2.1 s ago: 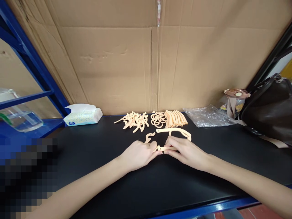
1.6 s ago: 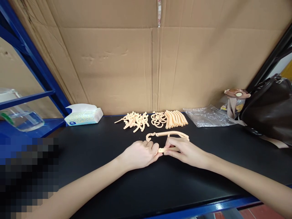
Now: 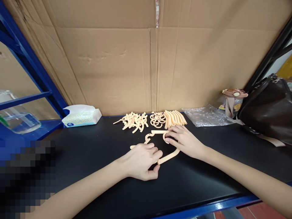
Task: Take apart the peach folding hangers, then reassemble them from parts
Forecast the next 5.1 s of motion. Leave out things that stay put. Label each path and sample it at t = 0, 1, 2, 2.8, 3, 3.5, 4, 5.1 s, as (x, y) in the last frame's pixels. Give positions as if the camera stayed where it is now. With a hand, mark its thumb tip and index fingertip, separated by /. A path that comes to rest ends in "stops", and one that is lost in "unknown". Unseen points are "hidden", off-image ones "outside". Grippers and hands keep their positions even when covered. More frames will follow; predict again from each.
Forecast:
peach folding hanger body: (170, 143) (173, 141) (172, 140) (169, 146) (168, 148) (158, 160) (153, 158) (148, 148)
peach hooked hanger extension: hidden (164, 142) hidden (159, 145) (159, 147) (157, 146) (157, 145) hidden
peach hooked hanger extension: (147, 140) (147, 140) (147, 140) (147, 140) (147, 140) (147, 140) (147, 140) (162, 139)
left hand: (157, 165)/(154, 163) (156, 156)/(161, 158) (159, 160)/(165, 158) (153, 145)/(154, 147) (155, 146)/(154, 148) (157, 149)/(155, 147) (155, 148)/(156, 147) (150, 146)/(155, 146)
right hand: (166, 140)/(165, 140) (171, 132)/(170, 134) (170, 134)/(169, 137) (166, 141)/(170, 147) (165, 144)/(169, 150) (164, 161)/(165, 160) (164, 146)/(165, 149) (170, 141)/(165, 145)

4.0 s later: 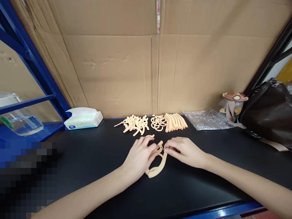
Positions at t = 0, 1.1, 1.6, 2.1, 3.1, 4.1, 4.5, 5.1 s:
peach folding hanger body: (154, 162) (149, 152) (146, 151) (150, 151) (147, 150) (147, 148) stops
peach hooked hanger extension: (149, 137) (163, 142) (164, 145) (169, 153) (169, 151) (169, 147) stops
left hand: (156, 151)/(157, 151) (152, 150)/(156, 149) (147, 146)/(147, 149) (152, 151)/(156, 144) (159, 156)/(158, 157) (158, 151)/(158, 154) (160, 150)/(159, 154) (159, 149)/(161, 152)
right hand: (165, 150)/(166, 152) (171, 145)/(166, 148) (173, 149)/(169, 154) (169, 155)/(172, 155) (167, 147)/(168, 150) (166, 153)/(166, 145) (167, 148)/(167, 147) (166, 149)/(171, 154)

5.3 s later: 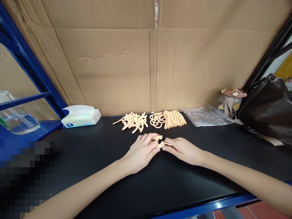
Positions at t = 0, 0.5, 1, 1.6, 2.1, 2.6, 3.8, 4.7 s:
peach hooked hanger extension: (168, 144) (168, 143) (168, 144) (168, 147) (168, 149) (168, 152) (169, 147) (163, 142)
left hand: (158, 148)/(160, 150) (159, 147)/(159, 151) (158, 148)/(159, 151) (159, 149)/(165, 145) (160, 150)/(166, 147) (161, 152)/(165, 151) (148, 141)/(154, 140) (149, 137)/(155, 135)
right hand: (163, 148)/(168, 152) (162, 146)/(166, 149) (163, 145)/(170, 151) (163, 149)/(168, 149) (164, 151)/(168, 148) (164, 152)/(168, 149) (173, 149)/(173, 151) (172, 147)/(166, 151)

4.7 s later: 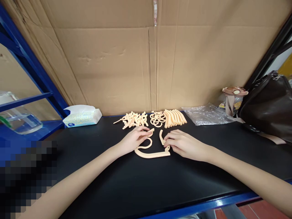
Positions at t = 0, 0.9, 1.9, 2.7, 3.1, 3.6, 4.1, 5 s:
peach folding hanger body: (146, 146) (145, 147) (146, 147) (146, 147) (146, 146) (148, 146) (153, 148) (157, 153)
peach hooked hanger extension: hidden hidden hidden hidden hidden hidden (149, 139) (152, 148)
peach hooked hanger extension: (163, 141) (160, 147) (159, 148) (153, 153) (154, 156) (155, 153) (160, 151) (162, 152)
left hand: (149, 136)/(155, 134) (146, 134)/(152, 131) (145, 134)/(152, 132) (146, 134)/(152, 132) (146, 134)/(153, 132) (148, 136)/(154, 133) (143, 137)/(154, 133) (145, 144)/(157, 135)
right hand: (172, 145)/(166, 150) (165, 164)/(160, 151) (166, 164)/(160, 155) (168, 161)/(159, 161) (168, 159)/(156, 162) (170, 152)/(158, 157) (173, 144)/(158, 147) (169, 142)/(162, 135)

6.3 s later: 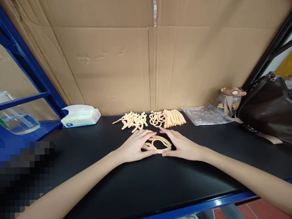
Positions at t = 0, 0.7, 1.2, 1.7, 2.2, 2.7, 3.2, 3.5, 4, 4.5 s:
peach folding hanger body: (158, 145) (157, 145) (156, 145) (148, 144) (133, 143) (132, 141) stops
peach hooked hanger extension: (150, 145) (149, 148) hidden hidden hidden hidden hidden hidden (125, 142) (125, 142)
peach hooked hanger extension: (157, 138) (156, 138) (145, 138) (135, 138) (127, 138) (125, 137) (124, 136) (126, 135) stops
left hand: (156, 152)/(158, 135) (156, 156)/(160, 139) (156, 154)/(161, 141) (157, 150)/(153, 141) (141, 145)/(141, 139) (136, 143)/(140, 137) (136, 142)/(139, 136) (137, 141)/(141, 135) (144, 143)/(149, 136) (139, 142)/(146, 135)
right hand: (163, 156)/(159, 129) (163, 154)/(157, 132) (164, 153)/(157, 133) stops

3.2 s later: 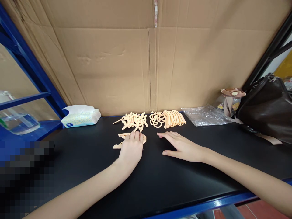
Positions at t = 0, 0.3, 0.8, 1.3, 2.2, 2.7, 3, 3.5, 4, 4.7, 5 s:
peach hooked hanger extension: (120, 120) (120, 120) (120, 120) (120, 120) (119, 121) (120, 121) (120, 120) (120, 115) (131, 112) (165, 142) (164, 143)
left hand: (136, 142)/(139, 137) (137, 142)/(141, 135) (144, 143)/(150, 136) (139, 142)/(146, 135) (113, 121)/(112, 121) (116, 123)/(115, 124) (115, 122)/(117, 122) (110, 120)/(116, 119) (122, 115)/(123, 116) (161, 153)/(154, 158) (160, 152)/(152, 156)
right hand: (164, 154)/(157, 135) (164, 154)/(157, 135) (164, 154)/(157, 135) (164, 154)/(157, 135) (165, 154)/(158, 135) (165, 154)/(157, 135) (165, 154)/(157, 135) (165, 154)/(157, 135) (165, 154)/(157, 135) (168, 137)/(159, 126) (167, 137)/(161, 133)

